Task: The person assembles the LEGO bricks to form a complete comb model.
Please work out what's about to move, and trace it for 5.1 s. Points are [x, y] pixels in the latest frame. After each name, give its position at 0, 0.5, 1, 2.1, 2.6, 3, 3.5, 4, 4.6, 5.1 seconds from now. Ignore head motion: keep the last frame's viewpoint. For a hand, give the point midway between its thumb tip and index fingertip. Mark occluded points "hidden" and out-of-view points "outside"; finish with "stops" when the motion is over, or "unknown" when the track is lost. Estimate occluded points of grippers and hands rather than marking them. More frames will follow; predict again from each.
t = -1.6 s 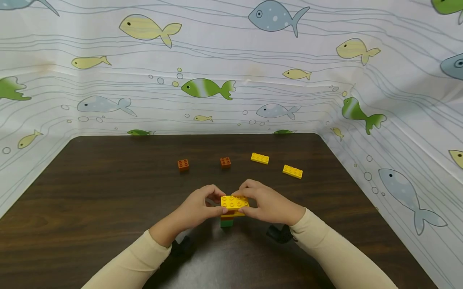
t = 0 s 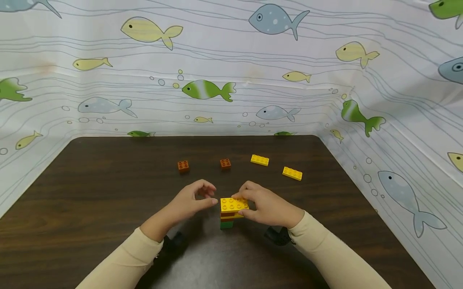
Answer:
brown 2x2 LEGO brick: [183, 166] [183, 166] [183, 166] [184, 165] [184, 165] [185, 166] [185, 165] [187, 158] [200, 159] [211, 170]
left hand: [211, 197] [192, 176] [178, 163] [178, 165] [178, 167] [178, 167] [177, 167] [181, 160] [195, 161] [207, 173]

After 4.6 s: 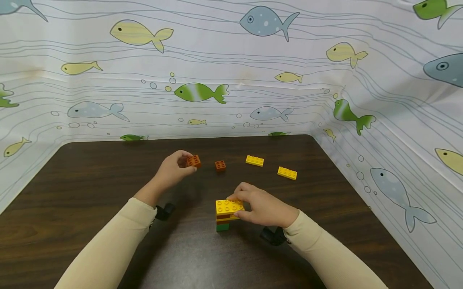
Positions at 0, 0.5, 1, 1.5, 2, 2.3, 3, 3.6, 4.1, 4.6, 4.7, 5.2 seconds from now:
brown 2x2 LEGO brick: [193, 161] [205, 173] [217, 189] [222, 197] [222, 201] stops
left hand: [189, 164] [201, 176] [212, 193] [218, 201] [218, 206] stops
right hand: [228, 211] [228, 210] [228, 211] [228, 210] [228, 210] [228, 210] [228, 210] [223, 206] [223, 207] [223, 207] [224, 205] [242, 183]

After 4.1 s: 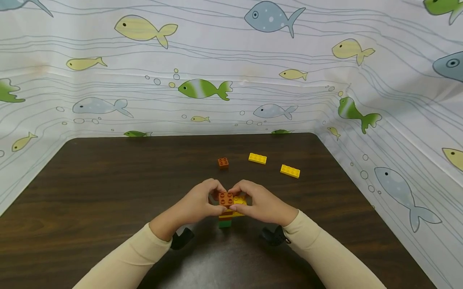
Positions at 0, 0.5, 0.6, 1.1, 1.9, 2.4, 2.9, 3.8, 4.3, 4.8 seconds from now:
yellow 2x4 LEGO plate: [290, 171] [290, 171] [290, 171] [290, 171] [290, 171] [290, 170] [290, 170] [286, 169] [276, 166] [263, 167]
right hand: [226, 204] [226, 204] [227, 203] [245, 180] [279, 165] [287, 169] [289, 172] [285, 171] [275, 169] [262, 170]

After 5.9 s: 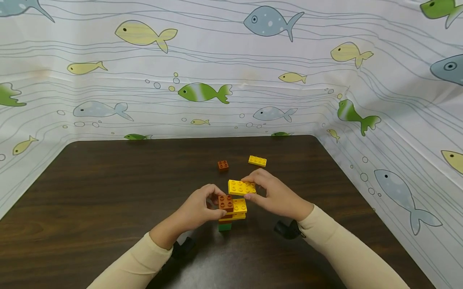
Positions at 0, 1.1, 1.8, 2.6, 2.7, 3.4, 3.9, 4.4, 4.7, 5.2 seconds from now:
yellow 2x4 LEGO plate: [242, 188] [233, 198] stops
left hand: [221, 208] [220, 208] [219, 208] [218, 201] [218, 201] [219, 202] [219, 203] [214, 191] [210, 178] [209, 165]
right hand: [240, 192] [231, 202] stops

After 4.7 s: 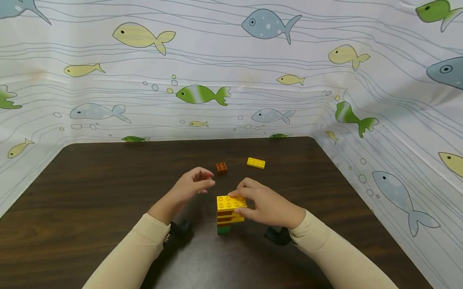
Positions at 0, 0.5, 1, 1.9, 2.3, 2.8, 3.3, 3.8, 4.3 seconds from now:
brown 2x2 LEGO brick: [221, 168] [221, 168] [221, 168] [221, 168] [222, 166] [223, 167] [222, 161] [218, 158] [219, 157]
left hand: [209, 181] [207, 167] [209, 163] [217, 167] [217, 168] [217, 168] [215, 164] [211, 159] [213, 159]

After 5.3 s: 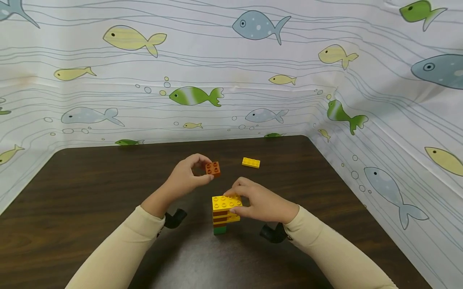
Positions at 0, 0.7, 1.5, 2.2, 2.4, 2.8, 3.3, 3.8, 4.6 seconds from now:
brown 2x2 LEGO brick: [212, 169] [213, 187] [218, 197] stops
left hand: [207, 171] [207, 191] [213, 202] stops
right hand: [224, 207] [224, 207] [225, 206] [225, 206] [224, 205] [220, 201] [219, 202] [219, 203] [232, 179]

